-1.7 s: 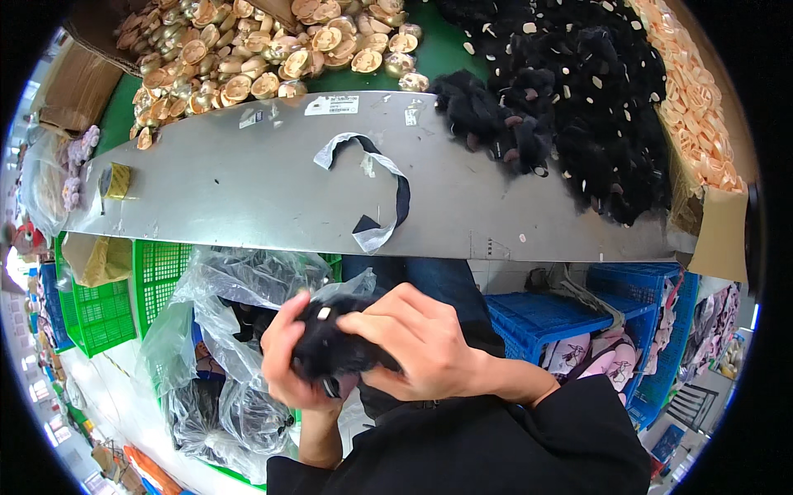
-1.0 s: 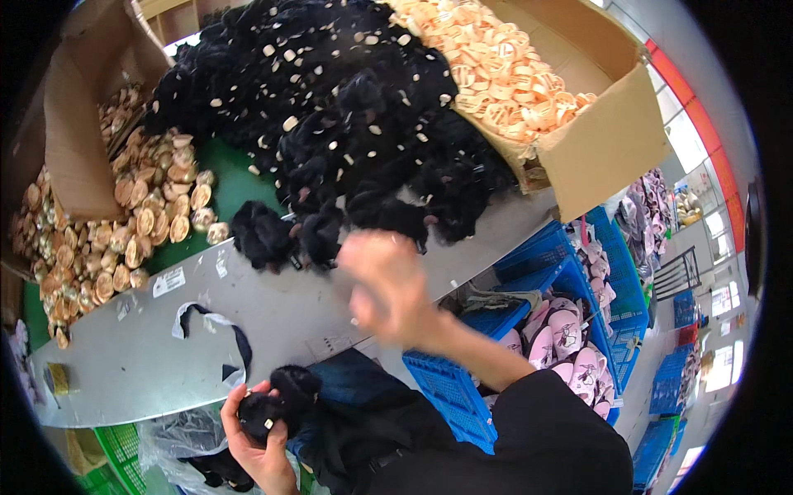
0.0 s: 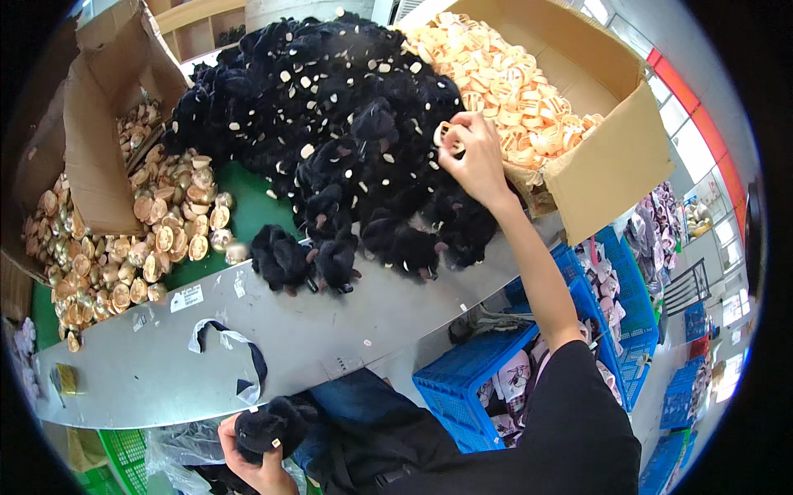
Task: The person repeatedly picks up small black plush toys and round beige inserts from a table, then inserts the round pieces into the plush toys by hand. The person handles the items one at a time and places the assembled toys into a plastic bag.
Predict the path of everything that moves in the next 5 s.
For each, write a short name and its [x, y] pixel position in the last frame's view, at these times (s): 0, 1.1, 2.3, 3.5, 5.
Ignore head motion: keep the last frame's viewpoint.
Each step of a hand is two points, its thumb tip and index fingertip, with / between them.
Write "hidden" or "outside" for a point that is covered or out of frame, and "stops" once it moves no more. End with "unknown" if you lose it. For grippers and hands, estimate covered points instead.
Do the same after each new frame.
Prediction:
black plush toy: [273, 428] [297, 461] [247, 430] [257, 434] [269, 432]
round beige slotted insert: [449, 137] [321, 447] [268, 429] [261, 432] hidden
left hand: [276, 437]/[247, 417] [319, 461]/[311, 440] [262, 438]/[256, 441] [270, 440]/[277, 447] [288, 440]/[286, 443]
right hand: [446, 154]/[452, 151] [221, 439]/[224, 411] [258, 431]/[264, 415] [258, 431]/[270, 432] [255, 410]/[266, 412]

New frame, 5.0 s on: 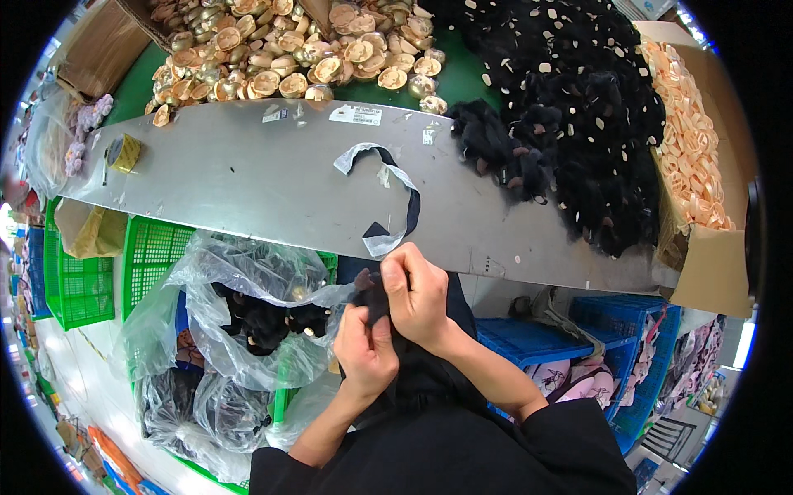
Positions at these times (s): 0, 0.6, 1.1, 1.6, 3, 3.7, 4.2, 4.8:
black plush toy: [373, 297] [319, 322] [256, 323] [264, 309] hidden hidden hidden hidden
black plush toy: [481, 135] [481, 135] [481, 135] [481, 135] [395, 310] [295, 306] [273, 320] [277, 331]
gold dome-shaped face piece: [320, 94] [320, 94] [314, 98] [465, 94] hidden hidden hidden [356, 279]
left hand: [382, 315]/[376, 317] [300, 336]/[304, 340] [231, 315]/[242, 326] [205, 292]/[215, 272] [383, 312]/[376, 267] [249, 319]/[260, 276] [255, 312]/[249, 288] [260, 324]/[255, 302]
right hand: [380, 265]/[387, 273] [347, 293]/[344, 256] [315, 105]/[323, 91] [468, 80]/[459, 82] [424, 298]/[420, 289] [445, 296]/[438, 298] [376, 287]/[379, 282] [354, 230]/[321, 262]

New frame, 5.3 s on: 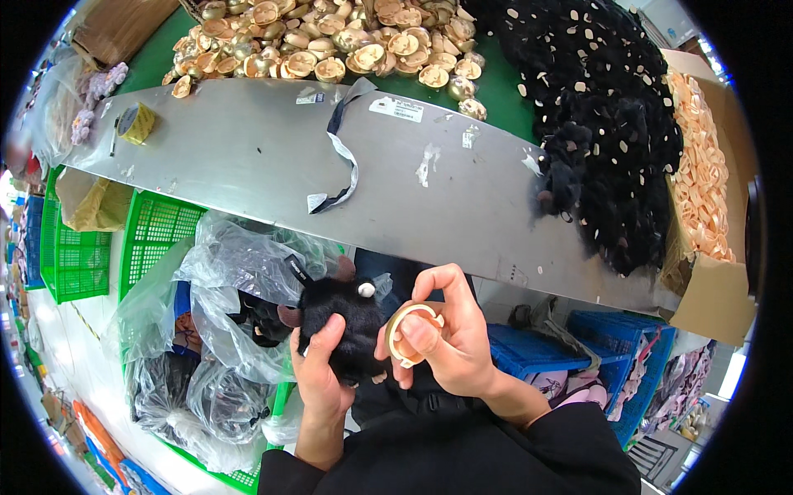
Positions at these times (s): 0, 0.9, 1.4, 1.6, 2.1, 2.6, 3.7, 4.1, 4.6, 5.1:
black plush toy: [341, 324] [353, 335] [350, 337] [351, 336] [357, 340] [394, 384] [446, 377] [521, 305] [542, 260] [512, 274]
gold dome-shaped face piece: [413, 333] [419, 331] [418, 331] [418, 328] [468, 347] [464, 384] [505, 358] [536, 301] [539, 263] [510, 292]
left hand: [335, 318]/[339, 284] [356, 329]/[349, 296] [354, 331]/[352, 303] [370, 340]/[353, 296] [360, 334]/[345, 292] [384, 369]/[378, 336] [417, 355]/[414, 325] [481, 302]/[463, 276] [514, 268]/[505, 263] [475, 274]/[473, 267]
right hand: [410, 326]/[412, 292] [395, 333]/[390, 312] [399, 337]/[386, 314] [400, 335]/[389, 313] [442, 341]/[431, 319] [447, 388]/[439, 363] [498, 362]/[479, 345] [523, 301]/[530, 279] [526, 255]/[541, 242] [494, 301]/[508, 256]

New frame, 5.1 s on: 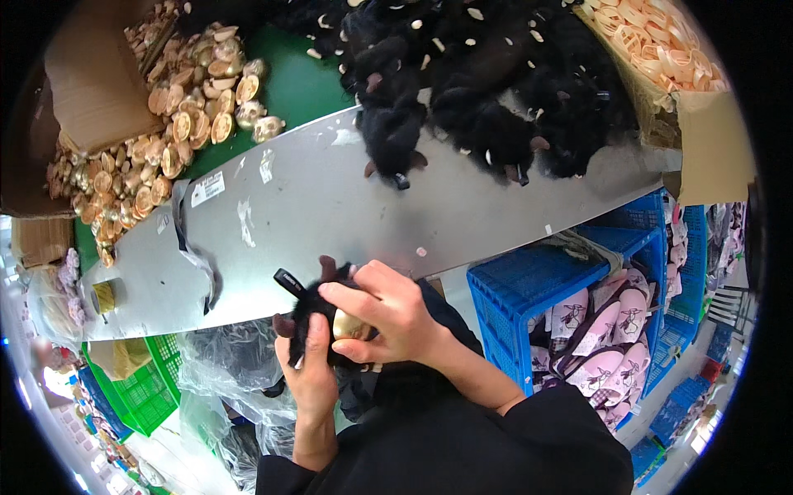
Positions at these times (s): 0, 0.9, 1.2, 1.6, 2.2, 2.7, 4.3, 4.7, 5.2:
black plush toy: [322, 319] [324, 361] [323, 373] [312, 352] [311, 345] [310, 345] [325, 371] [352, 356] [342, 406]
gold dome-shaped face piece: [351, 325] [324, 329] [328, 340] [331, 340] [335, 333] [334, 335] [339, 364] [367, 376] hidden
left hand: [313, 318]/[321, 304] [285, 364]/[308, 328] [299, 389]/[314, 338] [322, 363]/[310, 330] [309, 352]/[309, 328] [307, 350]/[306, 327] [323, 369]/[299, 359] [340, 366]/[324, 349] [344, 397]/[314, 403]
right hand: [332, 344]/[328, 290] [307, 347]/[306, 324] [309, 358]/[307, 332] [318, 338]/[319, 325] [325, 328]/[322, 317] [320, 335]/[323, 315] [347, 373]/[311, 334] [379, 406]/[341, 354] [352, 416]/[358, 416]

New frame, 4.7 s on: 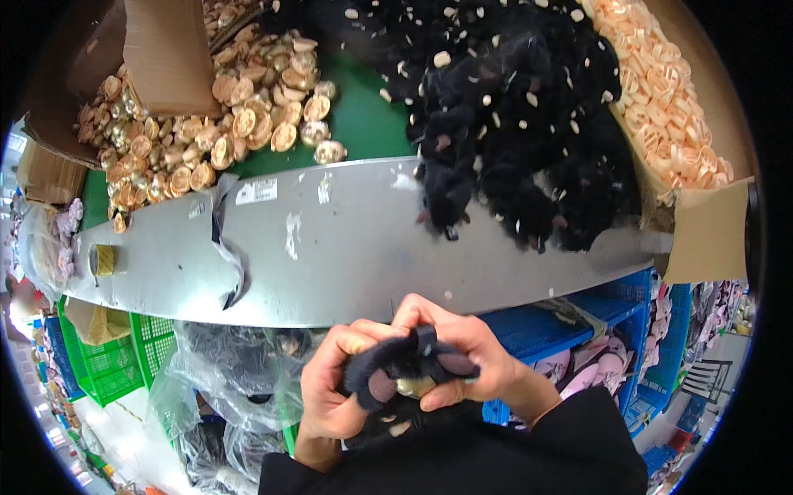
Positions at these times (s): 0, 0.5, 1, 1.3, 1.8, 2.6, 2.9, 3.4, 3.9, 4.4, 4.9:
black plush toy: [403, 369] [377, 413] [309, 403] [299, 386] [327, 345] [334, 350] [335, 349] [337, 348] [340, 333] [332, 363] [318, 352]
left hand: [392, 376]/[376, 360] [383, 405]/[351, 409] [320, 403]/[303, 404] [329, 392]/[300, 393] [308, 368]/[297, 361] [313, 354]/[314, 361] [309, 351]/[311, 359] [317, 345]/[314, 354] [316, 364]/[303, 328] [338, 379]/[286, 318] [314, 360]/[272, 317]
right hand: [420, 412]/[391, 366] [381, 425]/[392, 423] [306, 435]/[313, 413] [307, 425]/[311, 384] [325, 369]/[337, 286] [331, 379]/[319, 307] [333, 382]/[321, 309] [333, 378]/[318, 316] [349, 352]/[328, 331] [381, 312]/[361, 305] [628, 99]/[642, 84]

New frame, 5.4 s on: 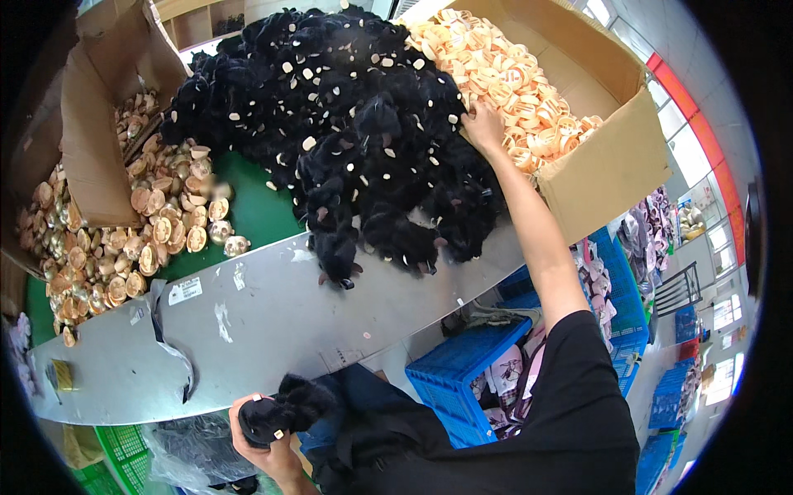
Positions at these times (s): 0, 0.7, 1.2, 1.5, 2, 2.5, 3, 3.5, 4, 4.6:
black plush toy: [283, 412] [291, 406] [278, 423] [281, 421] [259, 417] [253, 423] [252, 422] [283, 409] [264, 404] [260, 395]
round beige slotted insert: hidden [334, 359] [283, 414] [284, 411] [278, 409] [254, 406] [258, 407] [299, 407] [281, 410] [271, 400]
left hand: [280, 419]/[260, 402] [292, 410]/[279, 396] [304, 419]/[288, 395] [307, 411]/[280, 397] [285, 416]/[269, 402] [256, 423]/[250, 401] [267, 414]/[250, 397] [303, 408]/[273, 399] [263, 398]/[255, 392] [240, 405]/[242, 385]
right hand: [460, 116]/[470, 111] [322, 304]/[307, 330] [247, 372]/[273, 388] [250, 359]/[274, 379] [265, 372]/[266, 396] [269, 435]/[239, 379] [267, 424]/[248, 380] [282, 364]/[290, 393] [269, 374]/[283, 388] [257, 407]/[296, 399]

